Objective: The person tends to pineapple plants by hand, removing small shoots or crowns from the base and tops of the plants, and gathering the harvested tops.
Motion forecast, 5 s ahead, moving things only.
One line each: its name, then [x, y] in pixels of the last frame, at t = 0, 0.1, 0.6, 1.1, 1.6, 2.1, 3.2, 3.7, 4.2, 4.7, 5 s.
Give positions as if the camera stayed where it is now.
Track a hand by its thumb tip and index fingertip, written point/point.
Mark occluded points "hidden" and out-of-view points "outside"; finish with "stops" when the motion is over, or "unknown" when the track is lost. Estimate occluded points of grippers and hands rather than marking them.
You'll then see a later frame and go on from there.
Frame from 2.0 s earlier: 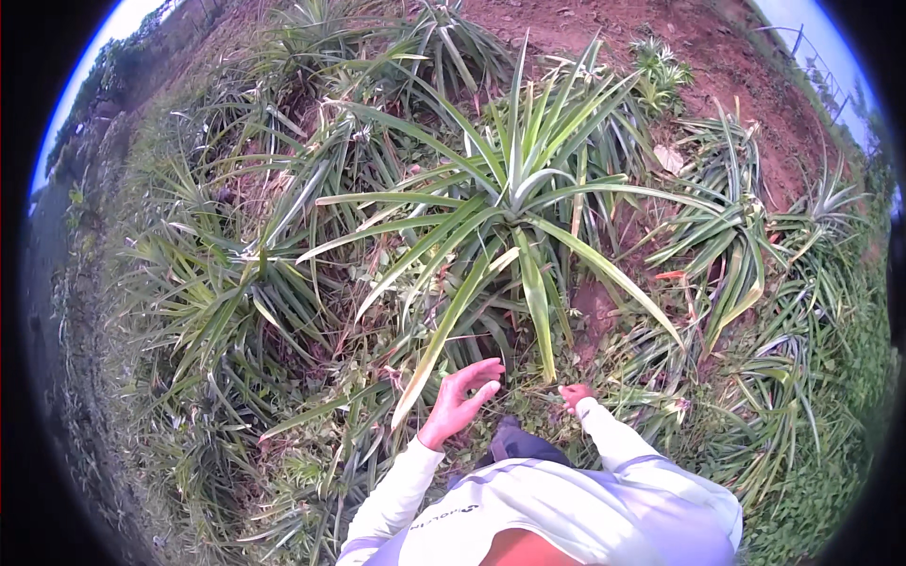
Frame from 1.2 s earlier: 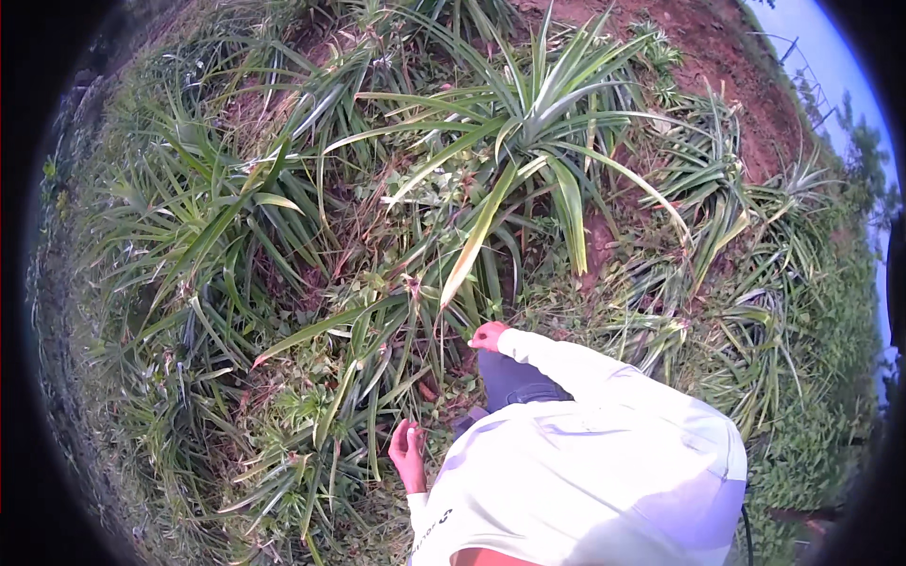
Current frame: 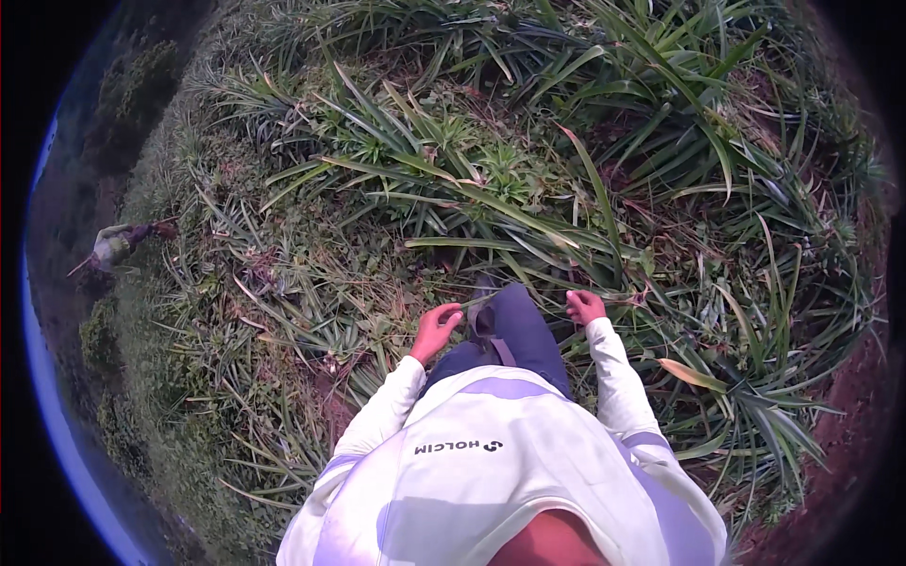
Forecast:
small green pineapple shoot: hidden hidden hidden hidden hidden [499, 195] [507, 213] [532, 213] [510, 201] [488, 220] [484, 224]
left hand: [460, 315]/[461, 306] [458, 311]/[459, 302] [466, 239]/[466, 232] [490, 204]/[487, 196] [496, 202]/[487, 188] [496, 201]/[490, 189] [503, 203]/[499, 196] [505, 206]/[501, 200] [504, 201]/[506, 204] [475, 211]/[479, 216] [472, 214]/[476, 220]
right hand: [569, 292]/[569, 294] [561, 286]/[560, 288] [514, 216]/[524, 213] [500, 200]/[517, 186] [506, 202]/[516, 189] [510, 204]/[514, 192] [520, 227]/[523, 221] [548, 226]/[550, 221] [534, 208]/[536, 204] [501, 176]/[504, 153] [500, 178]/[501, 154]

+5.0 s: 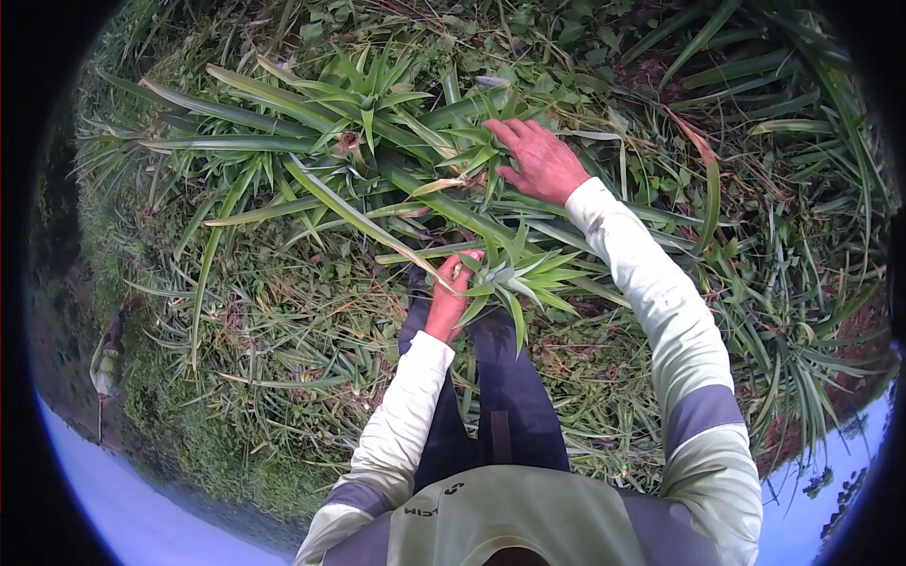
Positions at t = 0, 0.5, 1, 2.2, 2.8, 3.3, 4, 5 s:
small green pineapple shoot: [504, 276] [499, 278] [498, 281] [487, 291] [583, 315] [724, 402] hidden hidden
leafy green pineapple shoot: [488, 137] [493, 137] [494, 138] [631, 281] [629, 461] hidden hidden hidden
left hand: [476, 258]/[484, 256] [473, 258]/[479, 256] [471, 259]/[480, 256] [467, 268]/[476, 247] [565, 309]/[570, 300] [721, 403]/[723, 392] unknown
right hand: [508, 171]/[496, 120] [516, 158]/[504, 123] [514, 149]/[511, 133] [666, 320]/[668, 310] [653, 482]/[655, 476] [717, 537]/[721, 533] [606, 502]/[601, 499] [618, 466]/[608, 459]

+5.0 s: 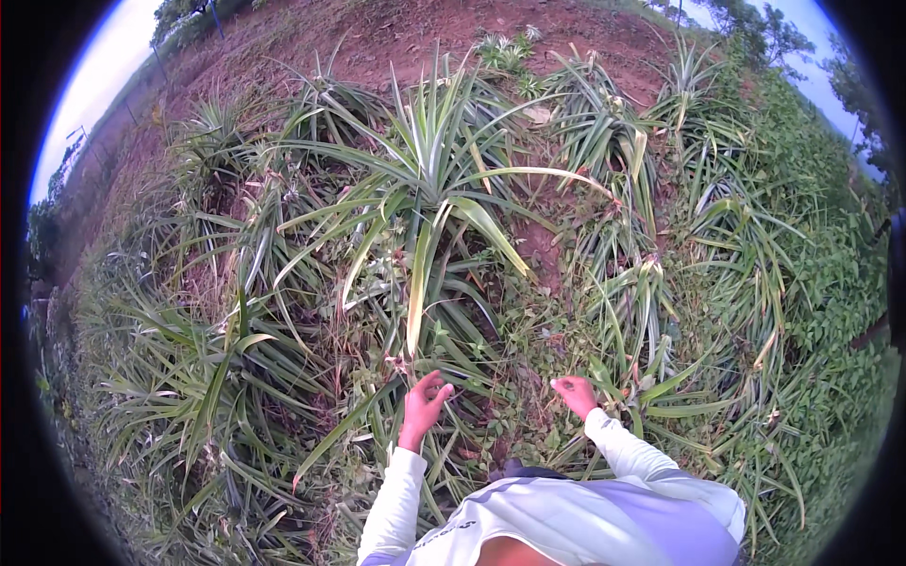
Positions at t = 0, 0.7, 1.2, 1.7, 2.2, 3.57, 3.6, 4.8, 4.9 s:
pineapple shoot with long curved leaves: [357, 552] [357, 552] [357, 552] [357, 552] [357, 552] [356, 551] [357, 551] [372, 531] [371, 530]
left hand: [452, 388]/[437, 372] [426, 530]/[420, 525] outside/[451, 565] outside outside [368, 562]/[370, 563] [368, 562]/[370, 563] outside outside
right hand: [555, 384]/[561, 388] [468, 445]/[474, 442] [449, 480]/[457, 474] [445, 522]/[448, 515] outside/[362, 555] [359, 545]/[357, 542] [359, 544]/[357, 542] [368, 523]/[368, 520] [368, 522]/[368, 519]

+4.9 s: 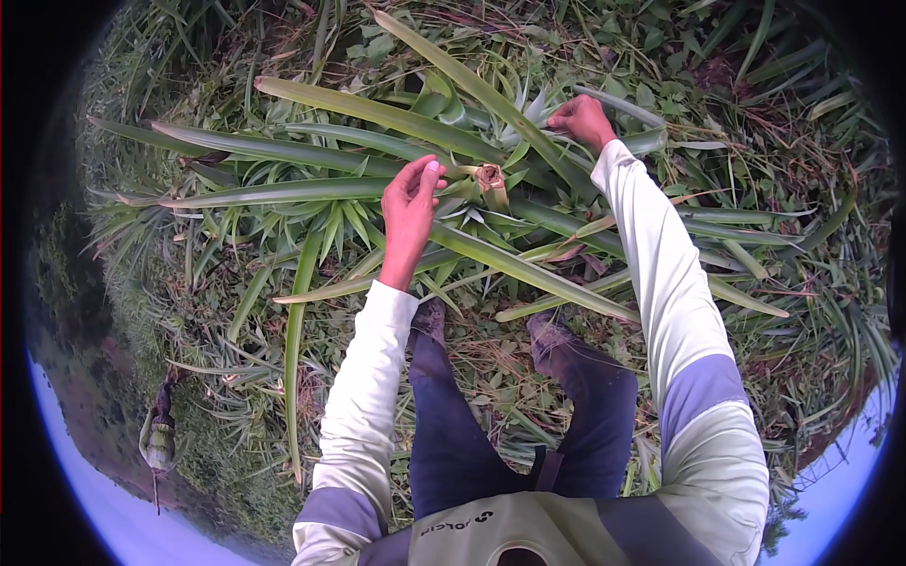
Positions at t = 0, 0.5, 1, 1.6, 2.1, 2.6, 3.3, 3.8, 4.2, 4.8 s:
pineapple shoot with long curved leaves: [524, 122] [556, 79] [562, 86] [567, 97] [520, 102] [380, 118] [283, 284] [311, 325] [318, 354] [330, 368]
pineapple shoot with pale pointed leaves: hidden hidden hidden hidden [340, 215] [340, 215] [340, 215] [306, 216] [324, 207] [334, 205]
left hand: [436, 164]/[436, 158] [406, 208]/[410, 200] [398, 191]/[400, 174] [535, 131]/[520, 112] [492, 139]/[478, 135] [366, 176]/[393, 180] [274, 332]/[298, 327] [294, 375]/[312, 361] [299, 400]/[310, 384] [312, 407]/[329, 402]
right hand: [552, 121]/[556, 119] [585, 78]/[595, 77] [619, 91]/[621, 81] [623, 102]/[623, 103] [690, 116]/[689, 104] [416, 293]/[418, 262] [354, 217]/[334, 199] [357, 210]/[353, 198] [366, 216]/[366, 205] [375, 215]/[363, 204]

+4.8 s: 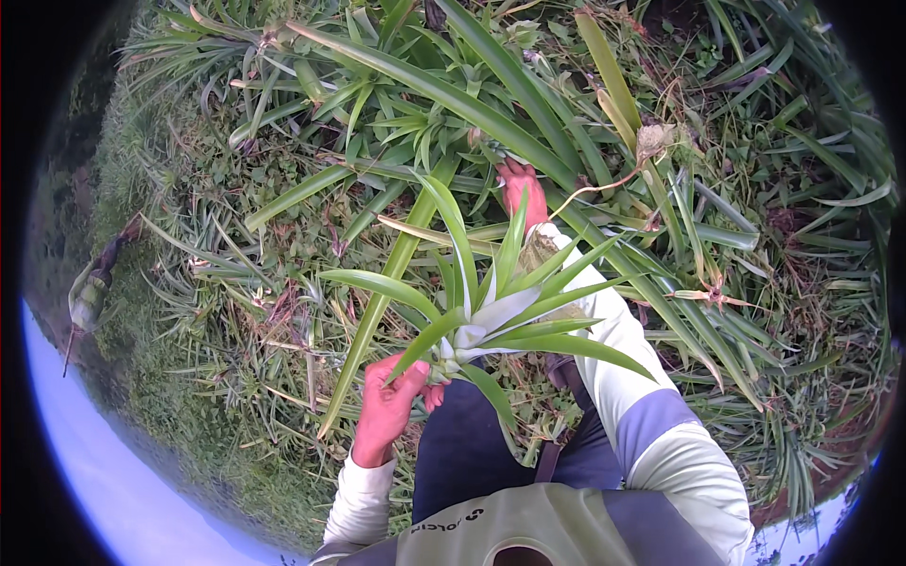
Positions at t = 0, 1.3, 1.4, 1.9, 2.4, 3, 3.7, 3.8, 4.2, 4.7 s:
pineapple shoot with long curved leaves: [474, 325] [475, 335] [471, 343] [405, 353] [835, 394] [794, 468] [769, 490] [758, 501] [706, 549] [710, 524]
pineapple shoot with pale pointed leaves: [495, 153] [489, 189] [500, 184] [795, 401] [664, 491] [567, 496] outside outside outside outside
left hand: [426, 364]/[445, 363] [424, 384]/[437, 363] [418, 394]/[432, 373] [344, 468]/[338, 439] [777, 475]/[788, 436] [785, 488]/[776, 485] [767, 501]/[759, 498] [755, 510]/[746, 508] [695, 551]/[687, 552] [690, 531]/[679, 535]
right hand: [508, 182]/[502, 165] [494, 222]/[491, 209] [522, 235]/[517, 219] [756, 378]/[765, 364] [639, 486]/[644, 482] [549, 487]/[550, 485] outside/[611, 565] outside outside outside

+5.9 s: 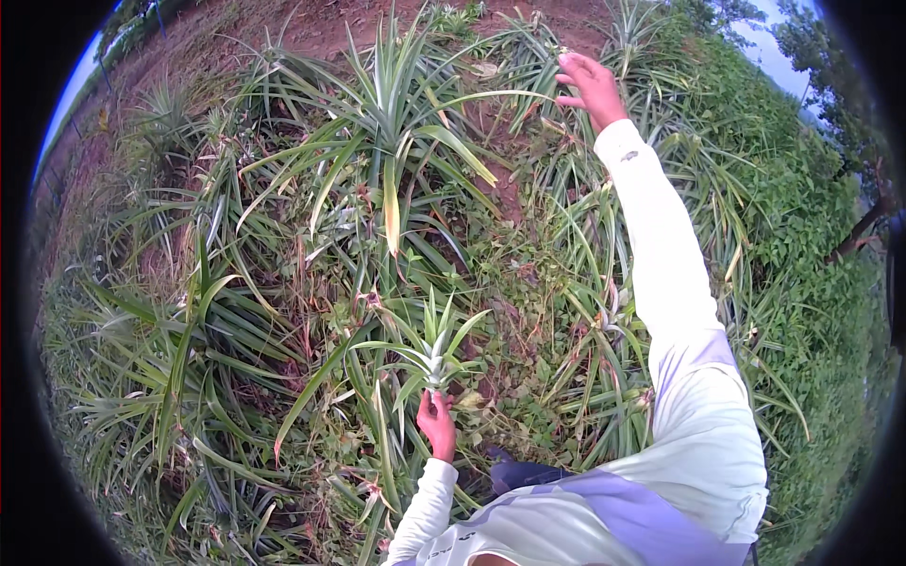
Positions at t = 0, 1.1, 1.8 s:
pineapple shoot with long curved leaves: [433, 354] [530, 330] [575, 37]
left hand: [439, 395]/[432, 389] [545, 391]/[535, 380] [460, 443]/[439, 435]
right hand: [564, 59]/[567, 56] [548, 359]/[554, 348] [628, 50]/[658, 61]

